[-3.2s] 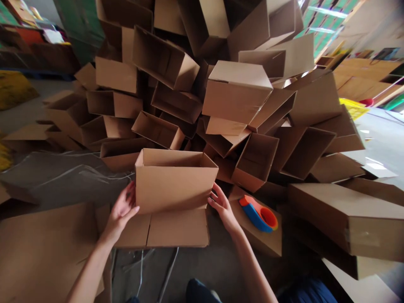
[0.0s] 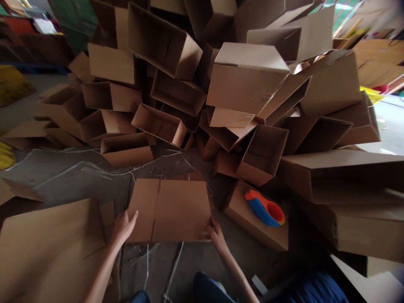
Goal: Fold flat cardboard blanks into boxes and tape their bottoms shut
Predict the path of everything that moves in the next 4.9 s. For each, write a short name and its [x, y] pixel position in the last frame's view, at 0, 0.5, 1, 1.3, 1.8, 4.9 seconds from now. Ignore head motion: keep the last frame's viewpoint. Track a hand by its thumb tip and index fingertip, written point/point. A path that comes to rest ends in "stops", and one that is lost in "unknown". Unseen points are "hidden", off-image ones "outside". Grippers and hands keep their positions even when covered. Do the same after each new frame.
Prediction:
foldable brown cardboard box blank: [169, 210] [168, 210] [170, 202] [170, 202] [169, 205] [170, 206]
left hand: [136, 211]/[131, 209] [135, 207]/[133, 212] [103, 194]/[123, 198] [105, 199]/[121, 194] [122, 197]/[120, 194] [122, 207]/[135, 192]
right hand: [205, 224]/[206, 216] [215, 217]/[211, 214] [244, 211]/[224, 203] [245, 211]/[230, 200] [233, 210]/[229, 198] [218, 200]/[209, 201]

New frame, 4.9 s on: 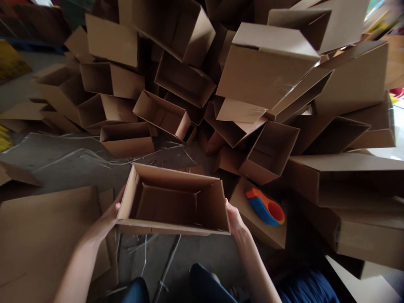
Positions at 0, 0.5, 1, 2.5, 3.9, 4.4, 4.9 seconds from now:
foldable brown cardboard box blank: [173, 202] [173, 209] [174, 209] [174, 212] [173, 209] [173, 210] [173, 200]
right hand: [222, 198]/[212, 197] [219, 191]/[210, 195] [205, 198]/[206, 181] unknown

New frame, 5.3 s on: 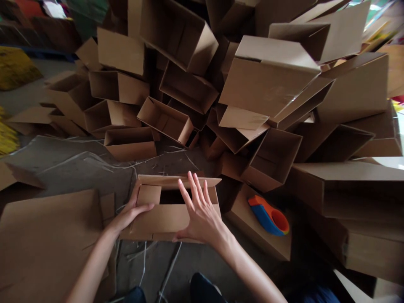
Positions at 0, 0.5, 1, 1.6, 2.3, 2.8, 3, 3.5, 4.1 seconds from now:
right hand: [171, 231]/[179, 179] [177, 232]/[176, 187] [174, 233]/[178, 199] [182, 210]/[174, 201] [183, 210]/[175, 202] [213, 197]/[217, 182] [215, 201]/[213, 189] [210, 200]/[210, 188] [212, 196]/[212, 183]

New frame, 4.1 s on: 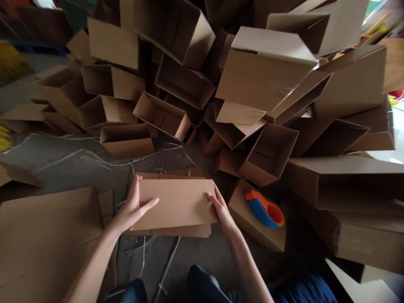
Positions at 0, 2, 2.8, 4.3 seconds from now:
blue and orange tape dispenser: [264, 209] [208, 173] [180, 192] [177, 195]
left hand: [157, 195]/[138, 173] [159, 195]/[145, 177] [137, 188]/[148, 198] [150, 194]/[142, 207]
right hand: [208, 191]/[209, 179] [224, 162]/[214, 169] [191, 174]/[203, 189] [182, 219]/[181, 188]

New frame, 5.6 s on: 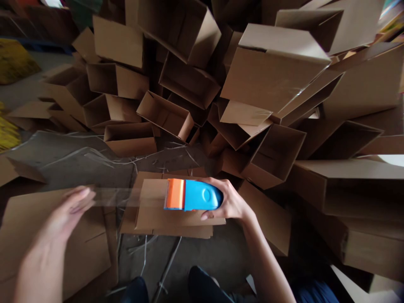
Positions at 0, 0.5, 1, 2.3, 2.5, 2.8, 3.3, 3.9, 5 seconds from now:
blue and orange tape dispenser: [194, 195] [200, 195] [205, 196] stops
right hand: [198, 222]/[193, 184] [204, 222]/[200, 186] [212, 226]/[203, 186] [214, 226]/[204, 188] [213, 226]/[204, 189] [213, 226]/[204, 188] [212, 225]/[204, 188] [213, 225]/[204, 189] [216, 225]/[206, 190]

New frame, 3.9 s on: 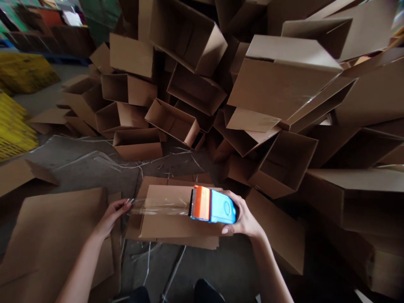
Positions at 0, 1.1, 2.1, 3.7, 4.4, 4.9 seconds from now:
left hand: [131, 204]/[129, 210] [133, 203]/[127, 212] [137, 204]/[131, 213] [147, 205]/[146, 213] [147, 205]/[144, 209] unknown

